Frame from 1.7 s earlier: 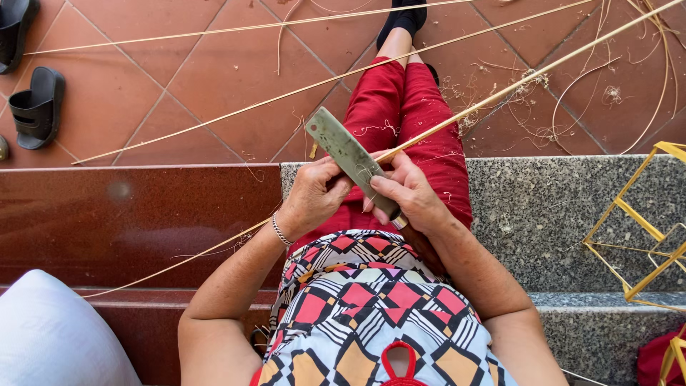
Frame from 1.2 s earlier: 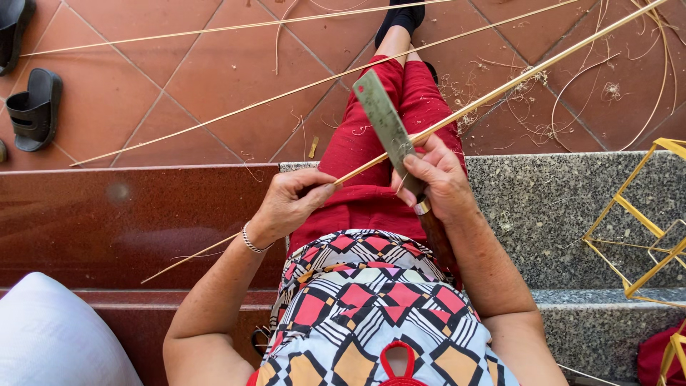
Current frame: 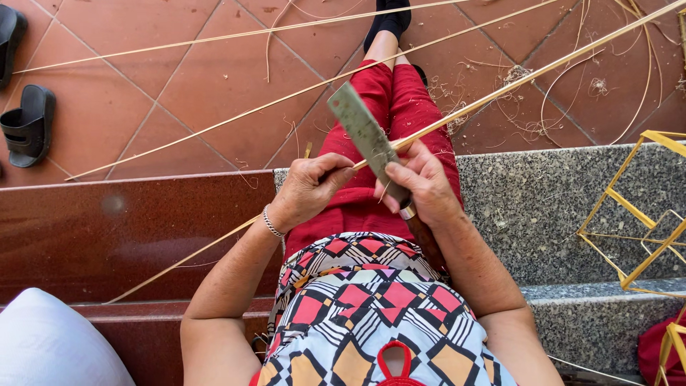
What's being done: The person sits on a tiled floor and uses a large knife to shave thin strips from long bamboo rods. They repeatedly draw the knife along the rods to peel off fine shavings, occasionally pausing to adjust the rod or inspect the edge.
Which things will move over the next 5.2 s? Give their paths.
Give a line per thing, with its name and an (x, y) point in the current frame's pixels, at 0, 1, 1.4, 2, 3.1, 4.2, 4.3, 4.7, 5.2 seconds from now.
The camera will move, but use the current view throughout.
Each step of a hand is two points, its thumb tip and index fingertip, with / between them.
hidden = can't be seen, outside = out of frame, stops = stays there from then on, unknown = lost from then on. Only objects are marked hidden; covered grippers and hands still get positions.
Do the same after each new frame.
cleaver with wooden handle: (386, 166) (399, 159) (386, 168) (406, 159) (442, 141) (427, 153) (429, 151) (458, 142) (471, 134)
long thin bamboo strip: (402, 144) (369, 155) (360, 160) (359, 171) (332, 160) (293, 192) (277, 195) (241, 206) (226, 224)
left hand: (352, 173)/(351, 168) (339, 173)/(341, 163) (361, 170)/(365, 159) (342, 185)/(344, 176) (290, 178)/(293, 164) (355, 179)/(356, 172) (348, 180)/(352, 174) (326, 186)/(329, 180) (320, 192)/(323, 184)
right hand: (392, 164)/(387, 150) (405, 158)/(406, 140) (394, 165)/(388, 148) (414, 160)/(409, 145) (447, 133)/(452, 126) (435, 155)/(434, 138) (438, 154)/(437, 137) (465, 145)/(467, 128) (479, 137)/(483, 120)

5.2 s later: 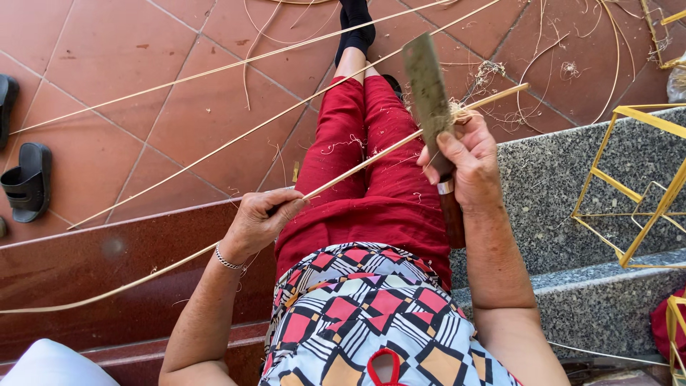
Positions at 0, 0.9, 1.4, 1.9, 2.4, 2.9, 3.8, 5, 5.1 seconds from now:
cleaver with wooden handle: (436, 131) (438, 133) (433, 135) (377, 169) (360, 178) (424, 146) (441, 131) (397, 166) (400, 167)
long thin bamboo strip: (212, 247) (201, 239) (204, 242) (342, 162) (329, 176) (341, 157) (239, 209) (190, 264) (190, 265)
left hand: (302, 205)/(304, 197) (284, 209)/(285, 196) (290, 203)/(292, 192) (340, 162)/(344, 137) (340, 158)/(343, 142) (342, 154)/(349, 147) (305, 178)/(310, 172) (358, 197)/(357, 183) (356, 200)/(356, 184)
right hand: (444, 132)/(446, 115) (447, 135)/(443, 126) (439, 135)/(438, 126) (385, 169)/(371, 139) (366, 177)/(359, 145) (429, 145)/(428, 115) (446, 130)/(444, 111) (404, 171)/(403, 160) (411, 168)/(409, 156)

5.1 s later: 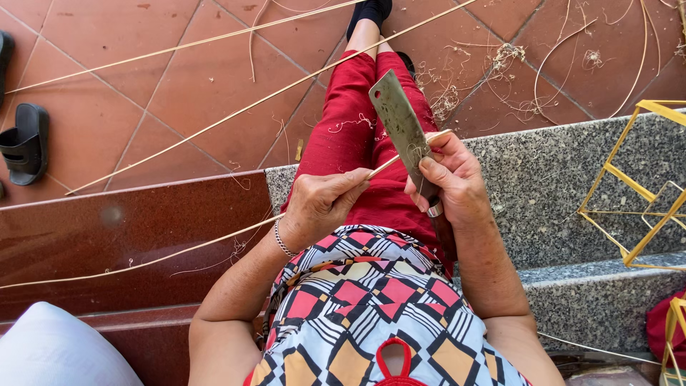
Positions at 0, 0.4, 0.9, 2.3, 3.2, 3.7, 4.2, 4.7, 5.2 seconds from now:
cleaver with wooden handle: (415, 157) (464, 132) (421, 164) (436, 162) (397, 171) (386, 168) (384, 171) (388, 176) (385, 179)
long thin bamboo strip: (193, 248) (192, 250) (177, 229) (151, 217) (161, 199) (166, 202) stops
left hand: (367, 189)/(368, 172) (361, 186)/(361, 174) (344, 167)/(346, 163) (368, 143)/(364, 141) (384, 165)/(377, 163) (385, 165)/(377, 165) (384, 168)/(377, 170) (386, 179)/(378, 176) (386, 187)/(377, 184)
right hand: (427, 158)/(426, 145) (471, 131)/(465, 124) (430, 165)/(421, 128) (486, 146)/(438, 131) (450, 165)/(394, 148) (445, 181)/(392, 159) (439, 185)/(389, 162) (444, 194)/(393, 172) (441, 197)/(388, 179)

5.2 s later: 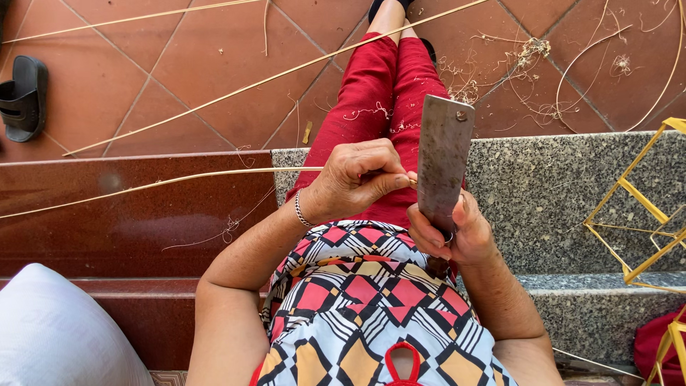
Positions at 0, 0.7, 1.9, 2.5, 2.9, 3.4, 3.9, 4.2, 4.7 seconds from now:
cleaver with wooden handle: (439, 188) (439, 187) (405, 168) (412, 145) (503, 168) (470, 185) stops
long thin bamboo strip: (177, 179) (177, 188) (229, 198) (270, 218) (339, 137) (349, 130) (344, 125) (345, 126) (353, 127)
left hand: (409, 185)/(399, 180) (402, 182)/(395, 183) (356, 168)/(354, 168) (353, 145)/(346, 146) (334, 143)/(338, 138) (345, 135)/(345, 135) (339, 131)/(341, 127) (338, 131)/(342, 128) (347, 131)/(351, 130)
right hand: (467, 201)/(411, 175) (469, 197)/(405, 180) (410, 192)/(372, 178) (427, 173)/(392, 146) (476, 155)/(515, 150) (453, 182)/(479, 170) (583, 303)/(590, 305) (541, 349)/(541, 357) (533, 344)/(531, 345)

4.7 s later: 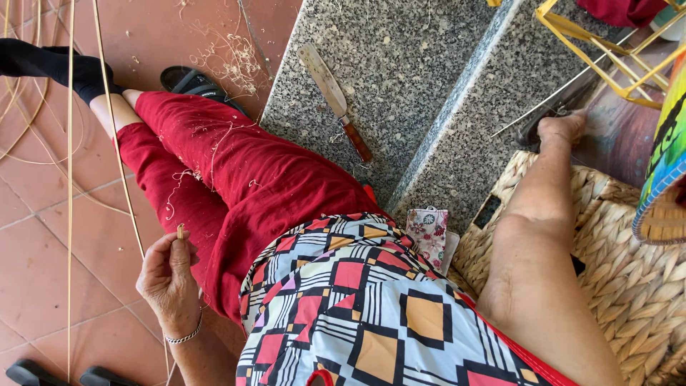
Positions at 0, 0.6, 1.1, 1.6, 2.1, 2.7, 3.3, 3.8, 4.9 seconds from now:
long thin bamboo strip: (180, 232) (198, 214) outside outside outside outside outside outside outside
dark metal scissors: (552, 118) (528, 104) (72, 320) outside outside (18, 348) outside (13, 334) outside
left hand: (179, 241)/(182, 234) (193, 226)/(194, 220) (212, 206)/(214, 199) (207, 210)/(203, 206) (215, 208)/(210, 205) (210, 201)/(208, 198) (210, 198)/(204, 195) (217, 190)/(217, 185) (225, 191)/(226, 184)
right hand: (573, 108)/(574, 110) (552, 73)/(549, 78) (272, 209)/(267, 177) (237, 238)/(225, 195) (242, 233)/(235, 197) (240, 203)/(235, 189) (232, 202)/(229, 183) (240, 189)/(242, 174) (228, 219)/(230, 183)

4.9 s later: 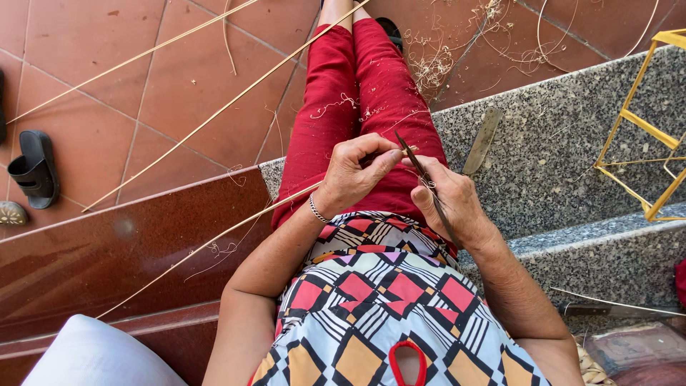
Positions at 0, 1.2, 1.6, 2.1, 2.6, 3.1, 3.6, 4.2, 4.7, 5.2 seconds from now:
cleaver with wooden handle: (473, 163) (473, 163) (473, 163) (477, 162) (473, 130) (337, 160) (344, 160) (345, 166) (349, 165) (340, 166)
long thin bamboo strip: (198, 250) (171, 184) (206, 180) (144, 188) (139, 193) (132, 197) (134, 193) (137, 192) (135, 194) (134, 183)
dark metal scissors: (424, 180) (535, 161) (528, 169) (498, 189) stops
left hand: (396, 155)/(400, 150) (373, 138)/(371, 133) (381, 142)/(384, 138) (379, 140)/(376, 136) (356, 132)/(363, 128) (360, 144)/(361, 133) (360, 146)/(360, 139) (361, 151)/(361, 144) (362, 154)/(360, 147) (366, 159)/(358, 152)
right hand: (414, 186)/(409, 155) (506, 173)/(535, 156) (491, 172)/(511, 163) (460, 157)/(494, 137) (497, 146)/(492, 98) (428, 157)/(374, 131) (432, 157)/(374, 136) (425, 163)/(370, 140) (427, 163)/(371, 139) (419, 160)/(366, 149)

